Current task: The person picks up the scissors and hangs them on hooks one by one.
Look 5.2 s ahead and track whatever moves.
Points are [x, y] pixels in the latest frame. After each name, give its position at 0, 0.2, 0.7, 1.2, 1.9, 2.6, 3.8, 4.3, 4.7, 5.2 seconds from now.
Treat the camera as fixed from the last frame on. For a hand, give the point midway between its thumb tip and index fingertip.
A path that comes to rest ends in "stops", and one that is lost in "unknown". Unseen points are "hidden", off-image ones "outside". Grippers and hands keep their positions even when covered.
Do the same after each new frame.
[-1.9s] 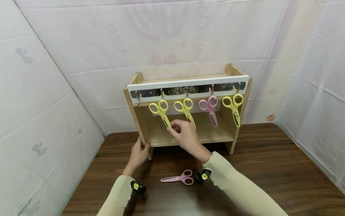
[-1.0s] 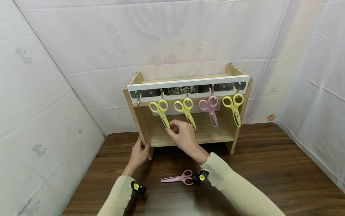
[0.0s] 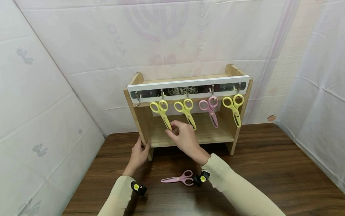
right hand: [162, 130] [164, 133] [167, 151] [169, 171] [172, 179] [177, 182] [188, 180] stops

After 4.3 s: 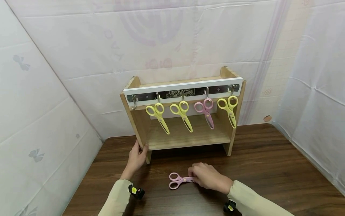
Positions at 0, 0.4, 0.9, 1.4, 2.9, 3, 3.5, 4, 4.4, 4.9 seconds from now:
pink craft scissors: [183, 180] [183, 179] [183, 180] [179, 174] [140, 122] stops
right hand: [188, 181] [188, 180] [188, 181] [186, 172] [147, 131] [147, 130] [146, 130] [145, 131] [146, 132] [146, 134]

